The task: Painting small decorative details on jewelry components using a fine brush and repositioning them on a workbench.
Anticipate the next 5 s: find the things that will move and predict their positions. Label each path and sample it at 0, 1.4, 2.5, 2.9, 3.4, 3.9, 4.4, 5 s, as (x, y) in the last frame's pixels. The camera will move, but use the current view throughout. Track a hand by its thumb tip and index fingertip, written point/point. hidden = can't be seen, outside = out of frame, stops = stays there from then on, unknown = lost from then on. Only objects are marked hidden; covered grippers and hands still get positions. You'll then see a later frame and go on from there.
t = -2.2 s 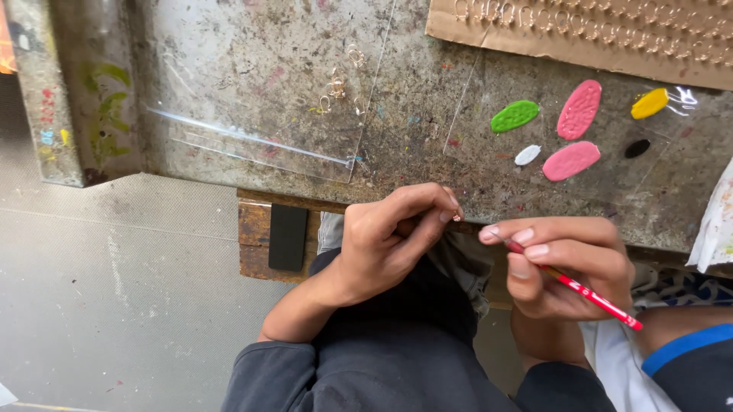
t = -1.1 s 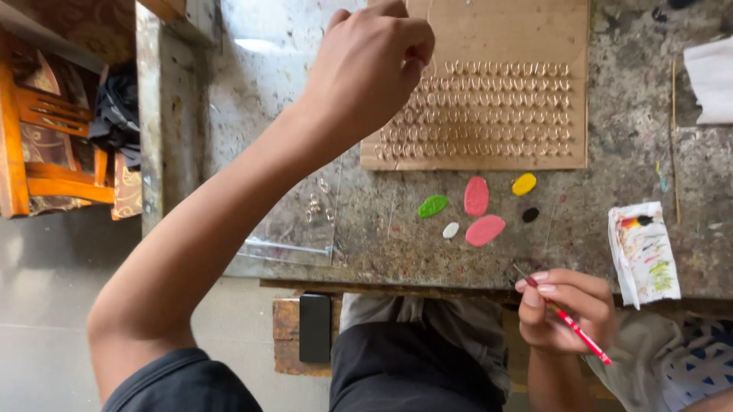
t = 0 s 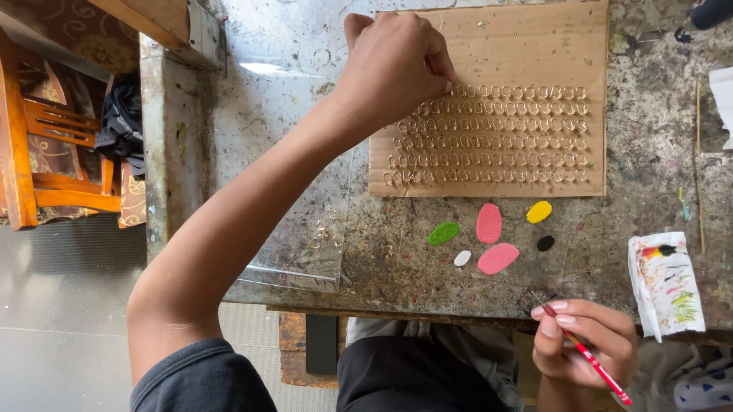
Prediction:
red fine paintbrush: (583, 350) (593, 354) (590, 349) (590, 352) (607, 356) (618, 362) (592, 339) (701, 342)
small gold earring hoop with white charm: hidden hidden hidden hidden (376, 261) (379, 265) (376, 278) (424, 335)
left hand: (437, 82)/(448, 89) (318, 113)/(373, 111) (353, 267)/(351, 261) (363, 266)/(361, 262) (369, 265)/(374, 257) (371, 266)/(375, 265) (371, 272)/(372, 275) (415, 336)/(415, 337)
right hand: (554, 314)/(569, 324) (567, 320)/(587, 324) (564, 313)/(579, 317) (566, 318)/(581, 322) (584, 344)/(597, 322) (600, 351)/(610, 326) (546, 373)/(606, 314) (693, 314)/(694, 310)

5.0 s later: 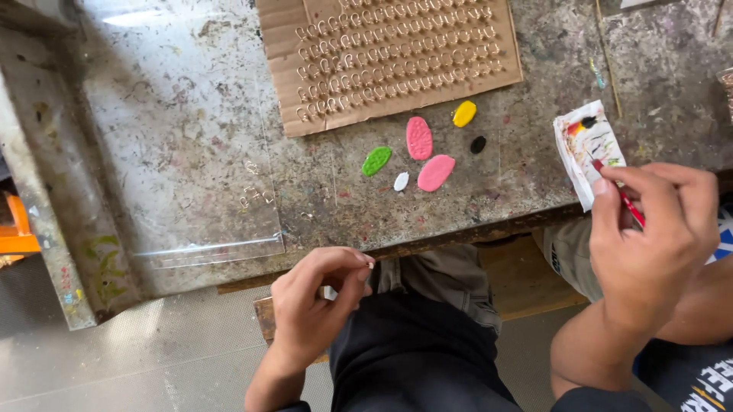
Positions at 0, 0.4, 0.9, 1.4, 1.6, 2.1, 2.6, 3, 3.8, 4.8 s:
red fine paintbrush: (624, 199) (611, 177) (554, 176) (541, 145) (538, 145) (541, 147) (473, 247) (424, 259) (416, 260) (416, 261)
small gold earring hoop with white charm: (370, 264) (380, 265) (373, 260) (375, 259) (371, 258) (365, 248) stops
left hand: (361, 268)/(360, 268) (370, 265)/(372, 269) (365, 263)/(369, 262) (366, 256)/(363, 261) (363, 256)/(361, 258) (355, 246)/(353, 248) stops
right hand: (613, 176)/(613, 172) (624, 173)/(610, 159) (512, 159)/(514, 149) (504, 138)/(511, 139) (503, 137)/(509, 138) (503, 138)/(509, 139) (425, 248)/(425, 248) (381, 251)/(385, 252) (377, 256)/(382, 253) (376, 255)/(382, 254)

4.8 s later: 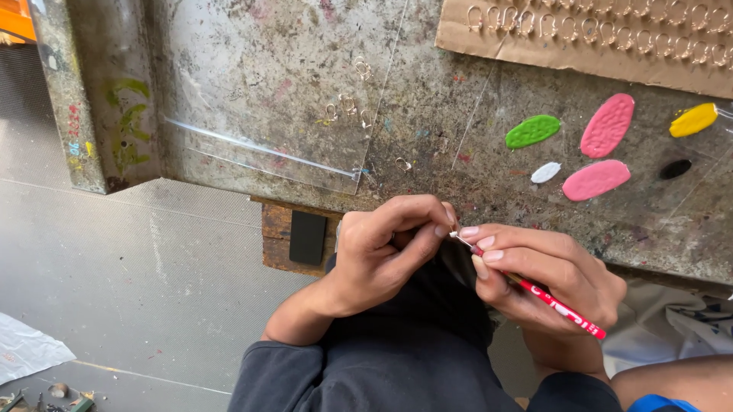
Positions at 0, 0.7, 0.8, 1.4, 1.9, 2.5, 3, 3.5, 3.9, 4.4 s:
red fine paintbrush: (536, 291) outside outside outside (664, 308) (539, 291) (533, 289) stops
right hand: (480, 255)/(489, 258) (690, 213)/(704, 221) (724, 195)/outside (720, 171)/(728, 182) (581, 296)/(585, 265) (483, 257)/(493, 260) (479, 259)/(488, 255) stops

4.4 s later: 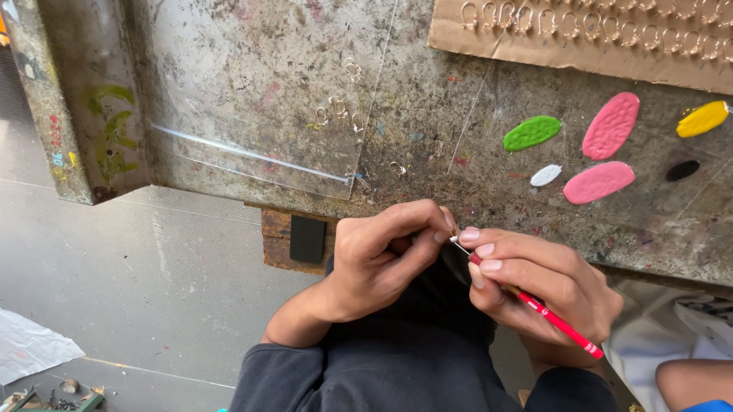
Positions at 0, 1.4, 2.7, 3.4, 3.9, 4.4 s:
red fine paintbrush: (530, 301) outside (539, 298) stops
right hand: (475, 270)/(487, 267) outside (481, 270)/(492, 267) stops

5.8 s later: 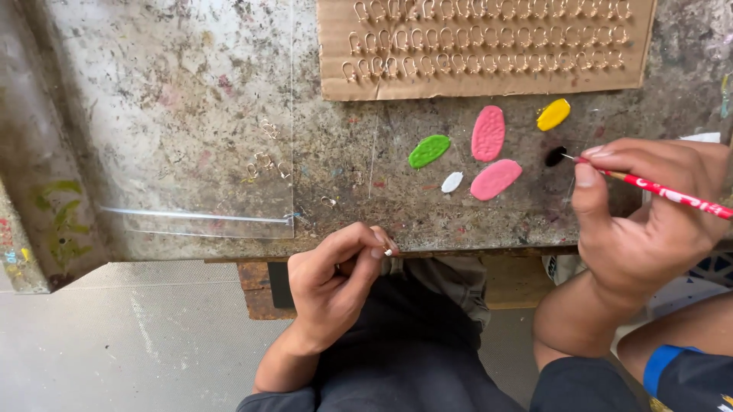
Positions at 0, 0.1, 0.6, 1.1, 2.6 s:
red fine paintbrush: (649, 187) (648, 186) (481, 289) (468, 281) (463, 283)
right hand: (588, 156)/(598, 162) (586, 155)/(598, 160) (420, 265)/(434, 271) (413, 258)/(422, 262) (410, 264)/(419, 264)

